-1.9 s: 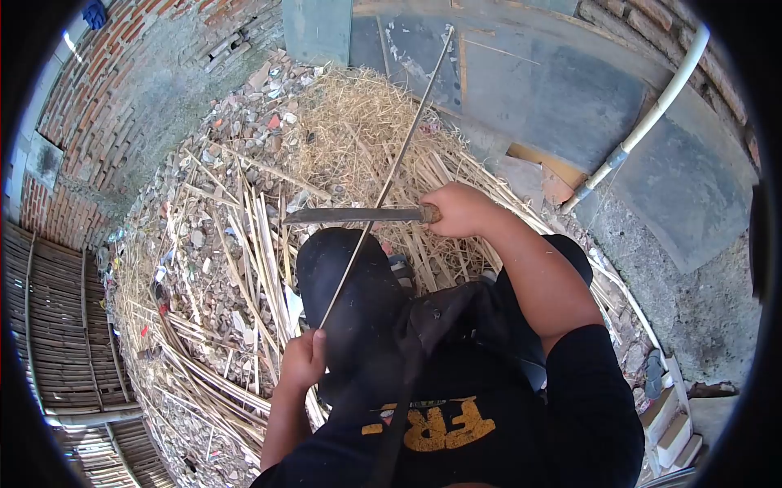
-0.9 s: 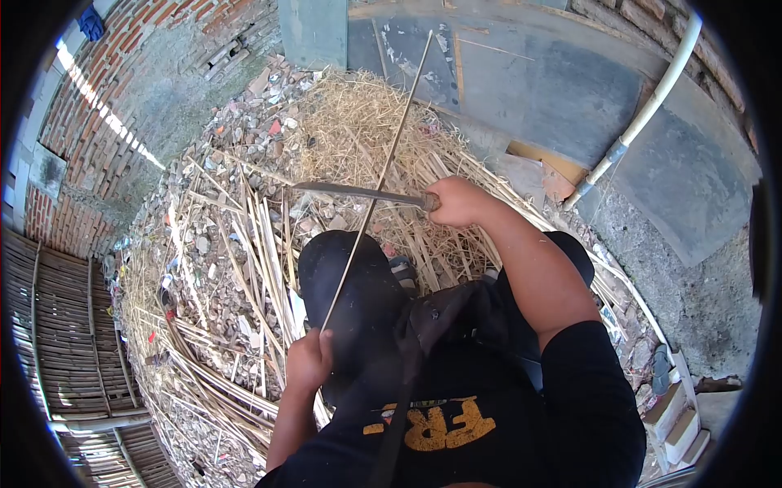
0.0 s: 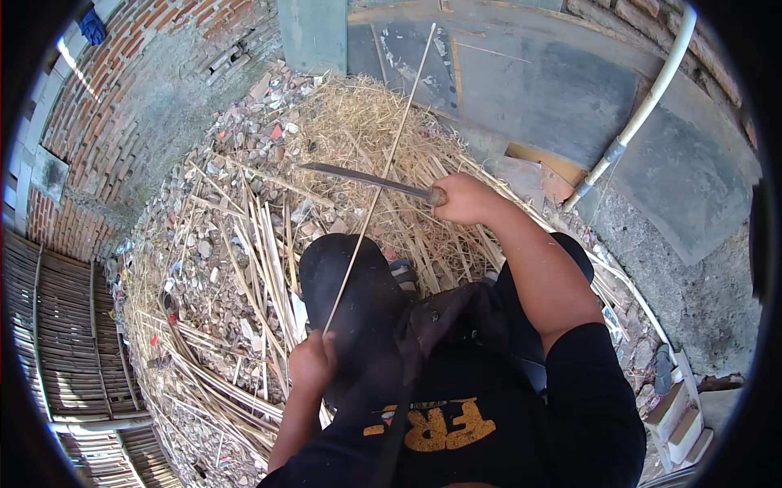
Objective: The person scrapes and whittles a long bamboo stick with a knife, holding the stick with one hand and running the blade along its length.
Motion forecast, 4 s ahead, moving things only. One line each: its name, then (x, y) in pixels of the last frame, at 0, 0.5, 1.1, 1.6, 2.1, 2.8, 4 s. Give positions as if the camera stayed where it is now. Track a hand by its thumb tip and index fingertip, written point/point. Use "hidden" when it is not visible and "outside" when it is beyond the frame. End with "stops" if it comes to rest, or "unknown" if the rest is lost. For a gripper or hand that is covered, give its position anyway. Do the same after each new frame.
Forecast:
long knife with wooden handle: (378, 181) (377, 182) (382, 174) (402, 143) (388, 167) (379, 177) (380, 166)
right hand: (440, 212)/(438, 202) (437, 210)/(440, 201) (438, 206)/(442, 200) (450, 188)/(451, 174) (448, 200)/(449, 189) (445, 208)/(442, 199) (442, 199)/(441, 191)

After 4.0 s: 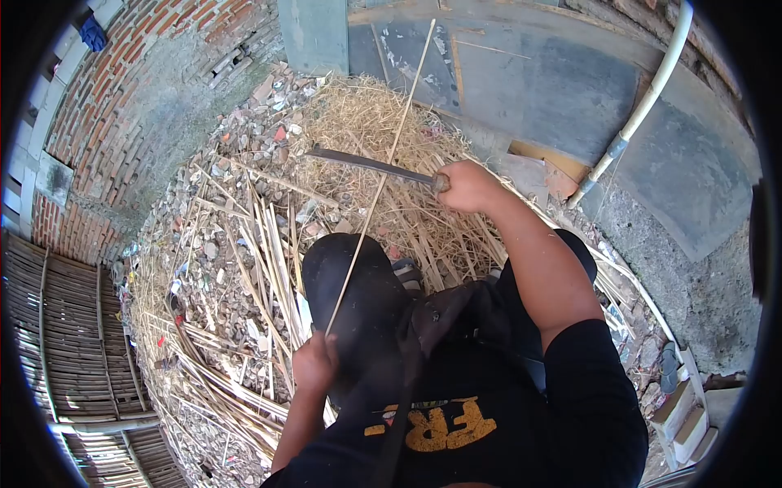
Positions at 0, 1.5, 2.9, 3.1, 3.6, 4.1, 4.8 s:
long knife with wooden handle: (381, 166) (379, 164) (367, 207) (367, 201) (364, 209) stops
right hand: (443, 198)/(443, 190) (438, 201)/(442, 195) (434, 220)/(433, 210) (437, 217)/(435, 206) (431, 223)/(430, 212) stops

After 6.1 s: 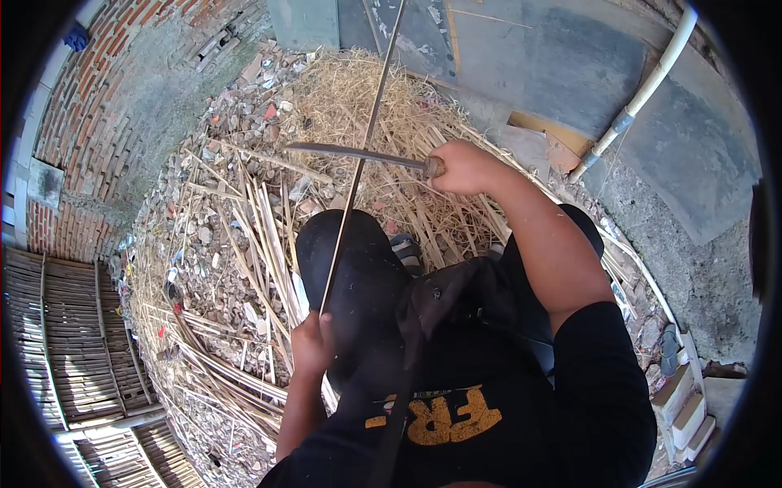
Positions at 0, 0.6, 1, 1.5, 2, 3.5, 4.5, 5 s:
long thin bamboo stick: (365, 149) (363, 153) (369, 158) (371, 156) (378, 149) (377, 135) (306, 123) (340, 117)
long knife with wooden handle: (370, 155) (367, 146) (374, 147) (379, 140) (358, 190) (427, 74) (431, 58) (428, 69)
left hand: (326, 315)/(323, 327) (326, 315)/(321, 327) (325, 313)/(318, 322) (327, 309)/(317, 321) (327, 309)/(318, 320) (325, 307)/(318, 319) (306, 314)/(314, 327) (322, 317)/(320, 325)
right hand: (433, 187)/(436, 174) (435, 179)/(431, 170) (437, 179)/(438, 173) (443, 176)/(445, 174) (433, 195)/(431, 191) (450, 126)/(465, 119) (471, 113)/(489, 109) (477, 127)/(489, 114)

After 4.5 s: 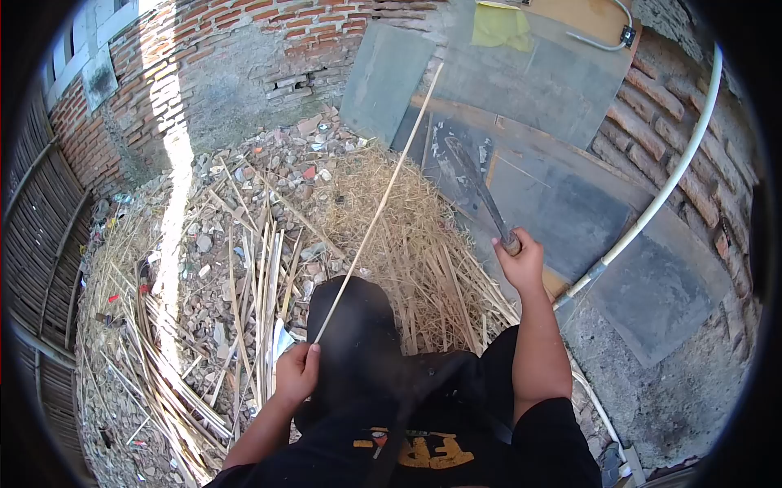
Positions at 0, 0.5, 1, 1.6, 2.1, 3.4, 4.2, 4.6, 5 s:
long thin bamboo stick: (382, 203) (408, 210) (431, 238) (431, 245) (430, 249) (430, 249) (431, 248) (431, 245) (428, 242)
long knife with wooden handle: (484, 195) (480, 202) (409, 267) (393, 277) (398, 267) (407, 258) (390, 284) (430, 233) (420, 233)
left hand: (316, 346)/(313, 360) (333, 352)/(324, 359) (333, 358)/(325, 371) (334, 354)/(325, 363) stops
right hand: (495, 241)/(507, 241) (497, 250)/(506, 244) (460, 289)/(463, 276) (440, 297)/(446, 286) (442, 297)/(445, 287) (446, 291)/(446, 282) (439, 301)/(440, 291) (453, 274)/(460, 266) (450, 277)/(454, 268)

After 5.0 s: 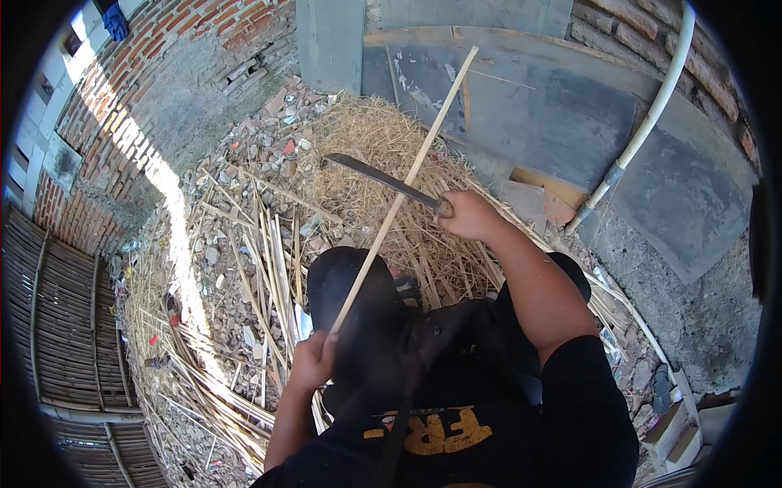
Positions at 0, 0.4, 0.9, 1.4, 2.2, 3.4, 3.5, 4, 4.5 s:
long knife with wooden handle: (392, 182) (374, 229) (377, 226) stops
right hand: (439, 223)/(444, 210) (433, 242)/(430, 227) (430, 241)/(434, 229) stops

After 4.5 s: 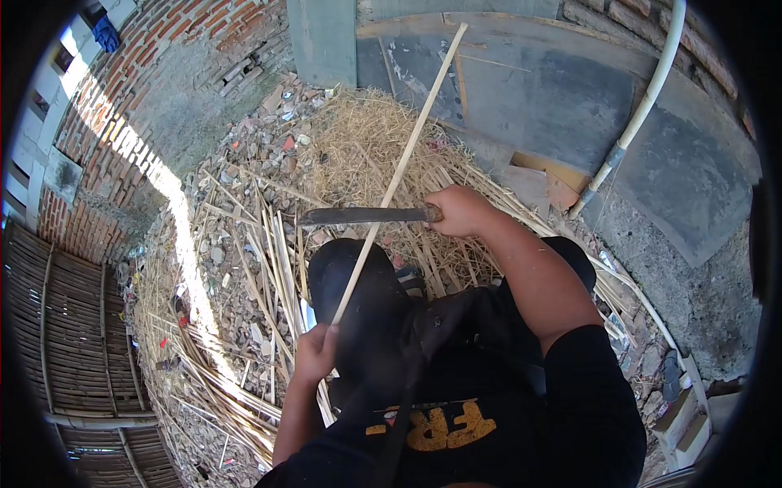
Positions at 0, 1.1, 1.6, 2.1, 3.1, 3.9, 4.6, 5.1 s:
long thin bamboo stick: (398, 174) (398, 174) (394, 180) (397, 183) (413, 183) (411, 178) (403, 179) (403, 172)
long knife with wooden handle: (375, 215) (376, 213) (377, 221) (378, 213) (377, 223) (376, 232) (401, 170) (401, 170)
right hand: (429, 226)/(436, 214) (433, 221)/(437, 212) (441, 230)/(442, 221) (443, 224)/(444, 216) (443, 232)/(444, 223) (439, 237)/(436, 227) (441, 210)/(447, 191) (439, 207)/(448, 189)

